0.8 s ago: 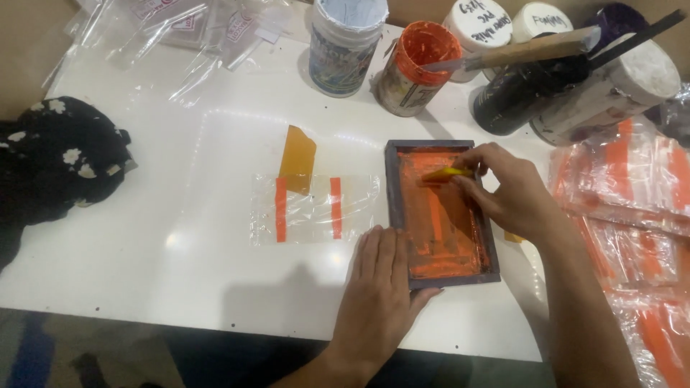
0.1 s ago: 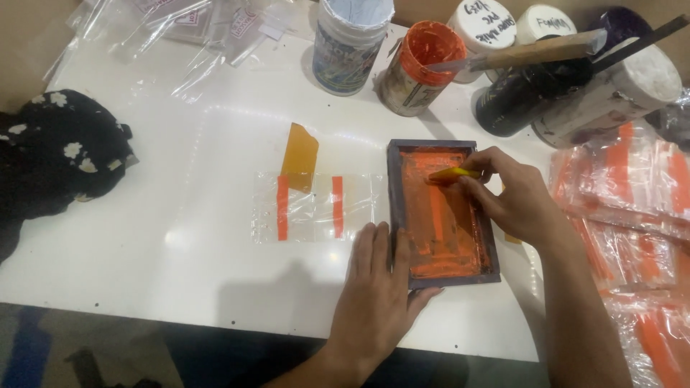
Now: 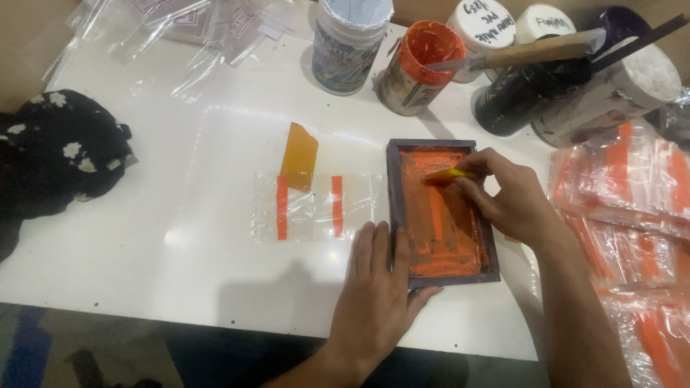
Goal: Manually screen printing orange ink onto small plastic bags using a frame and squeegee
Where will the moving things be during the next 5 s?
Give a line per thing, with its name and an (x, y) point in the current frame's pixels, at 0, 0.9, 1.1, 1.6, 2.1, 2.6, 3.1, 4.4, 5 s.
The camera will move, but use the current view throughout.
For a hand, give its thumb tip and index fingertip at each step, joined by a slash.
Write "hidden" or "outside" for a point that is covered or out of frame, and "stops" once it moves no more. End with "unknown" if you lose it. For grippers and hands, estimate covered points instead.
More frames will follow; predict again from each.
dark screen printing frame with orange mesh: (442, 212) (438, 210) (437, 211) (436, 212) (436, 213) (433, 211) (436, 213) (440, 215) (463, 223)
small yellow squeegee: (447, 175) (454, 203) (433, 184) (463, 216) (464, 247) (436, 261) (435, 172) (431, 155) (448, 160)
left hand: (442, 290)/(404, 234) (440, 288)/(403, 234) (440, 286)/(402, 234) (439, 288)/(402, 234) (439, 290)/(403, 231) (437, 290)/(404, 230) (439, 289)/(401, 235) (390, 275)/(355, 218) (260, 245)/(264, 230)
right hand: (460, 187)/(461, 170) (469, 223)/(454, 205) (452, 197)/(440, 183) (485, 234)/(471, 216) (481, 258)/(471, 244) (456, 276)/(441, 254) (451, 184)/(441, 171) (472, 206)/(488, 179) (499, 231)/(488, 221)

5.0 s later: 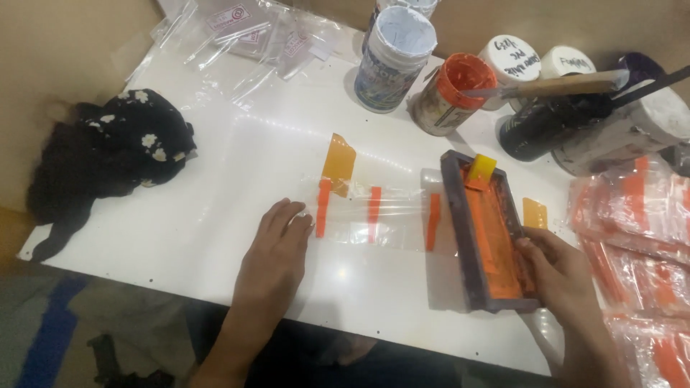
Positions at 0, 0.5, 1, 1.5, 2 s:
dark screen printing frame with orange mesh: (491, 232) (557, 250) (345, 267) (334, 272) (330, 277)
small yellow squeegee: (480, 172) (578, 188) (370, 196) (364, 205) (341, 196)
left hand: (305, 236)/(309, 222) (304, 232)/(308, 211) (313, 294)/(278, 315) (289, 299)/(259, 319) (284, 301)/(254, 319)
right hand: (526, 240)/(515, 232) (593, 269)/(592, 256) (394, 268)/(396, 253) (375, 211)/(366, 180) (348, 197)/(344, 185)

